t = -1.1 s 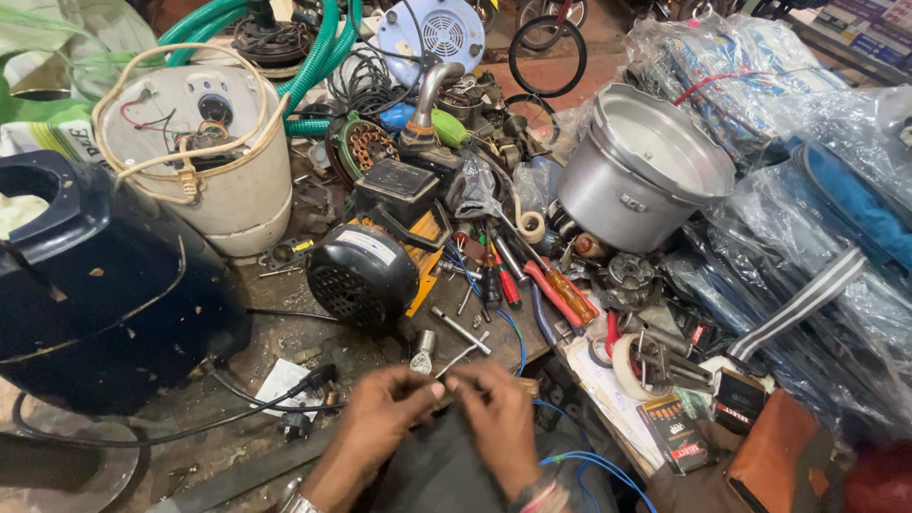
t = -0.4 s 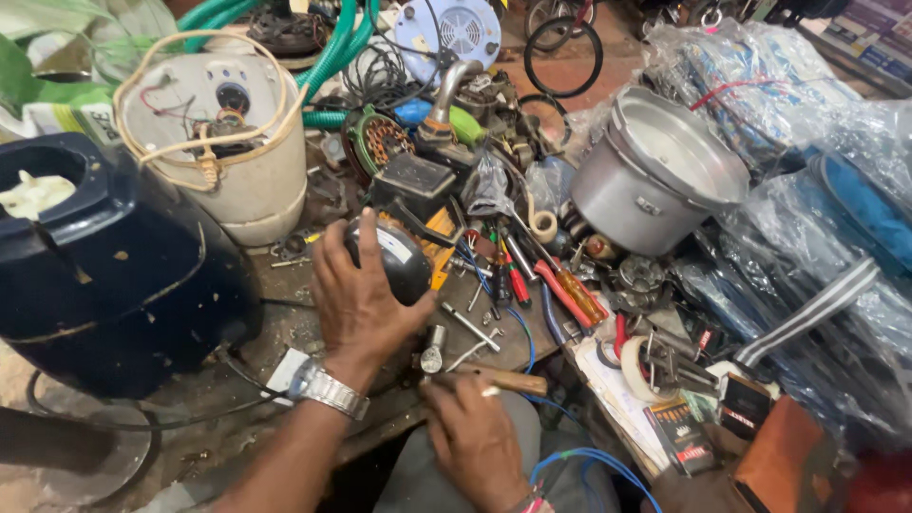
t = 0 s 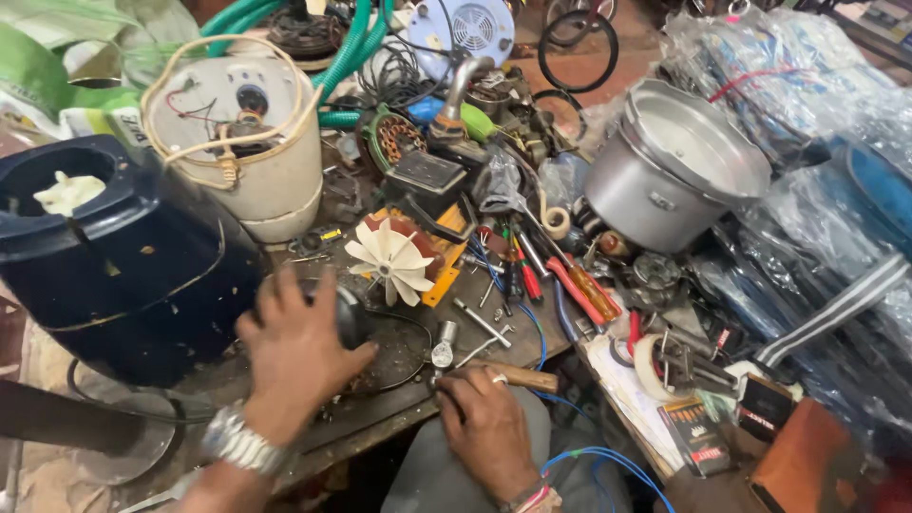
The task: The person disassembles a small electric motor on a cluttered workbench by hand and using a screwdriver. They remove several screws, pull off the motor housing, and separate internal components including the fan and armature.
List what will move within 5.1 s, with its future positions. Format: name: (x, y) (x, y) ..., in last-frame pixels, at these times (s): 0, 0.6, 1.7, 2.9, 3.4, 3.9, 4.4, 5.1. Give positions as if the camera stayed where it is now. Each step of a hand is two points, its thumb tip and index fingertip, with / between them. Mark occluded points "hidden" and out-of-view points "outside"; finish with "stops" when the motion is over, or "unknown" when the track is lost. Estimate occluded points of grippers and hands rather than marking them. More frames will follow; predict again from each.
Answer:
black perforated fan cover: (325, 322) (353, 339) stops
yellow electric pump motor: (428, 211) (423, 205) (432, 201) (422, 224) (396, 228) (396, 228) (396, 228) (407, 229)
left hand: (370, 351)/(323, 266) (395, 290)/(379, 219) (486, 382)/(484, 358) (422, 234)/(445, 171) (376, 175)/(344, 134) (345, 243)/(320, 252) (354, 249)/(311, 233) (436, 131)/(400, 125)
right hand: (440, 396)/(441, 382) (441, 394)/(442, 382) (446, 397)/(448, 383) (443, 394)/(445, 383) (445, 393)/(446, 384) (444, 395)/(446, 386) (446, 396)/(447, 386) (500, 339)/(484, 325)

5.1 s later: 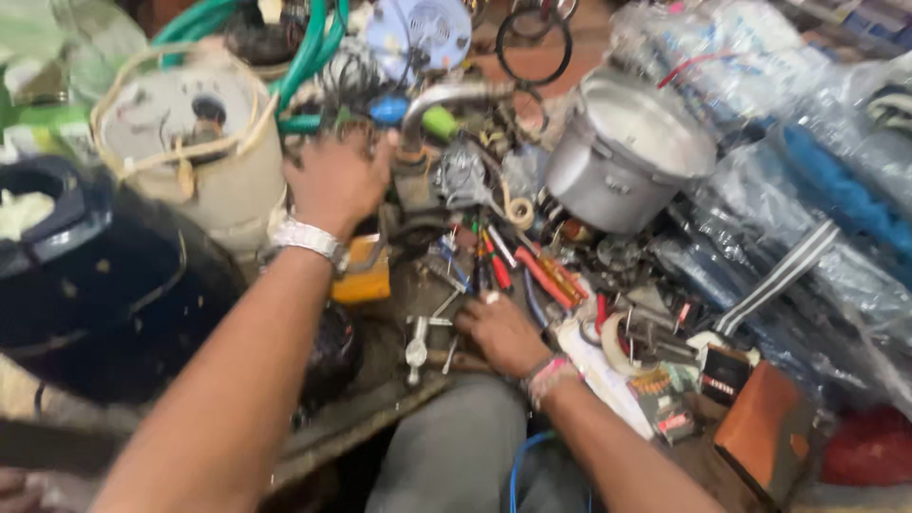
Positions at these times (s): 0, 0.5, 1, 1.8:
steel T-handle socket wrench: (446, 325) (473, 262) (454, 268) (453, 270)
left hand: (391, 137)/(358, 133) (411, 179)/(383, 178) (417, 190)/(374, 181) (414, 194)/(371, 189)
right hand: (473, 337)/(456, 325) (504, 263)/(504, 252) (495, 278)/(481, 261) (490, 250)/(471, 258)

